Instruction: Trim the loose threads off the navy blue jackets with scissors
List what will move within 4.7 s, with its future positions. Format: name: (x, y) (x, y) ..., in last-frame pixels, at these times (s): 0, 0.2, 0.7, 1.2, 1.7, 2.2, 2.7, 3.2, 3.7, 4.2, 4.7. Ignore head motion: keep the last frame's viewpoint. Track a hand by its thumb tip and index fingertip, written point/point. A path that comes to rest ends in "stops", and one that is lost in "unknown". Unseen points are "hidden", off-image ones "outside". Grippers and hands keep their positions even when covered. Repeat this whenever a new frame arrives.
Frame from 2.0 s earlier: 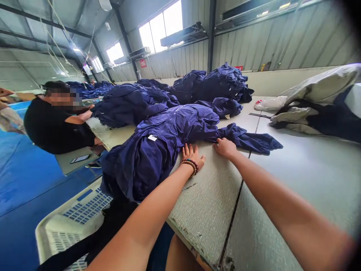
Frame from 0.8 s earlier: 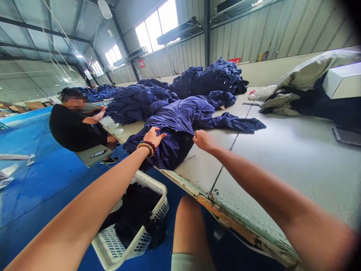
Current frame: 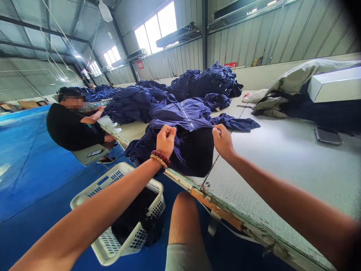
navy blue jacket: (189, 128) (194, 133) (206, 146) (222, 151) (239, 157) (232, 150) (214, 138) (214, 138) (252, 152) (272, 187) (289, 186)
pile of navy blue jackets: (155, 137) (155, 137) (155, 137) (155, 137) (168, 128) (159, 122) (161, 121) (160, 115) (182, 109) stops
left hand: (178, 129)/(174, 136) (206, 152)/(204, 158) (202, 166)/(210, 158) (198, 167)/(209, 160) (193, 139)/(187, 135) (179, 137)/(173, 130) (179, 133)/(172, 127) (178, 127)/(169, 123) (199, 128)/(191, 120) (252, 167)/(240, 151) (261, 187)/(253, 162)
right hand: (215, 129)/(211, 131) (221, 127)/(215, 128) (230, 163)/(218, 154) unknown

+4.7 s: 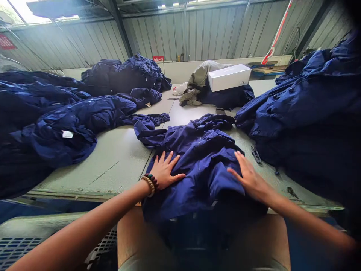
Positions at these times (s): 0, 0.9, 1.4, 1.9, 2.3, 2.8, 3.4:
navy blue jacket: (197, 167) (189, 160) (190, 158) (186, 158) (187, 155) (194, 160) (196, 162)
left hand: (186, 175)/(180, 155) (168, 164)/(168, 151) (176, 175)/(183, 164) (219, 211)/(229, 192) (213, 178)/(219, 174) (212, 196)/(214, 171) (166, 202)/(176, 177)
right hand: (229, 169)/(233, 150) (261, 191)/(259, 163) (282, 181)/(275, 177) unknown

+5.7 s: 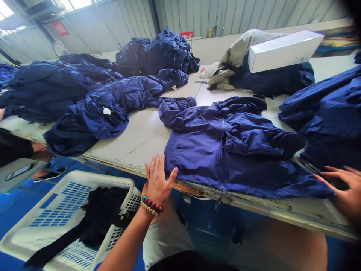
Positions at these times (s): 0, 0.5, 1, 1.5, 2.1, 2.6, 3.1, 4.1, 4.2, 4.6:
small thread scissors: (310, 167) (305, 165) (299, 163) (184, 160) (178, 166) (174, 167) stops
left hand: (176, 169)/(163, 154) (169, 166)/(170, 165) (171, 163)/(170, 166) (167, 163)/(169, 165) stops

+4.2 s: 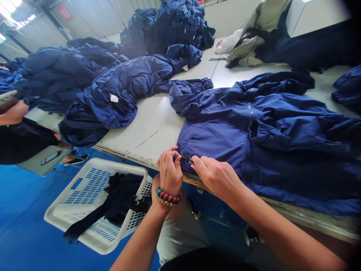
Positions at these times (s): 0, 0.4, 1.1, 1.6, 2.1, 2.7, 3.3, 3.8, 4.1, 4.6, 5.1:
navy blue jacket: (250, 142) (250, 140) (251, 140) (251, 140) (251, 140) (251, 140) (252, 135) (254, 133) (256, 131) (260, 131) (259, 131)
small thread scissors: (190, 160) (189, 160) (189, 160) (192, 156) (247, 184) (271, 143) (288, 114) (310, 103) (314, 99) (317, 96) (309, 104)
left hand: (178, 156)/(180, 157) (178, 156)/(179, 157) (177, 156)/(179, 158) (174, 156)/(177, 158) (210, 188)/(209, 189) (245, 130)/(241, 130) (274, 117)/(260, 121) (258, 107)/(260, 112) (255, 105)/(257, 108) (258, 102)/(265, 105) (271, 105)/(271, 102)
right hand: (195, 166)/(194, 162) (196, 166)/(194, 162) (195, 167)/(194, 163) (195, 161)/(195, 154) (250, 195)/(243, 180) unknown

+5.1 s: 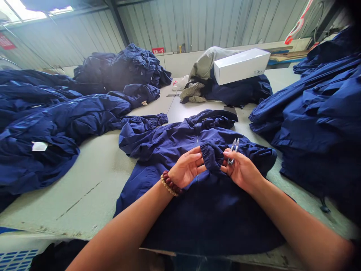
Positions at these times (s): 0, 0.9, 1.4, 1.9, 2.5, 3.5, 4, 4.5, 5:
navy blue jacket: (200, 183) (198, 186) (198, 181) (201, 185) (204, 193) (205, 191) (202, 191) stops
small thread scissors: (233, 151) (230, 151) (228, 149) (237, 146) (242, 152) (242, 151) (237, 148) (238, 150) (241, 149)
left hand: (205, 157)/(208, 150) (208, 164)/(209, 162) unknown
right hand: (222, 153)/(228, 155) (223, 159)/(227, 156) (214, 153)/(224, 154) (230, 142)/(227, 149) (225, 152)/(232, 155) (219, 153)/(233, 153) (224, 154)/(234, 156) (230, 148)/(229, 150) (217, 156)/(232, 154)

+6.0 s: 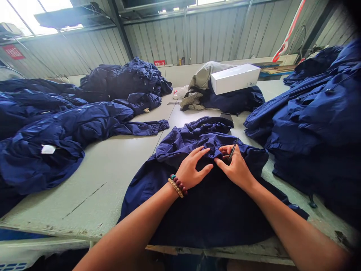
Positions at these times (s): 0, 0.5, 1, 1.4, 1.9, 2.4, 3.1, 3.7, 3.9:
navy blue jacket: (202, 187) (199, 181) (211, 212) (218, 214) (221, 197) (214, 197) stops
small thread scissors: (232, 151) (230, 150) (279, 247) (275, 154) (241, 147) (238, 147) (237, 145) (237, 146) (235, 146)
left hand: (211, 168)/(211, 150) (209, 172)/(194, 148) outside/(206, 218) (217, 163)/(220, 155) (219, 162)/(211, 147) (199, 153)/(198, 147) (200, 153)/(203, 147) (204, 153)/(205, 145) (205, 155)/(205, 146)
right hand: (216, 157)/(226, 152) (218, 154)/(227, 151) (263, 246)/(263, 227) (252, 155)/(261, 157) (231, 156)/(234, 149) (229, 157)/(232, 147) (225, 152)/(230, 145) (222, 155)/(228, 145) (221, 156)/(226, 145)

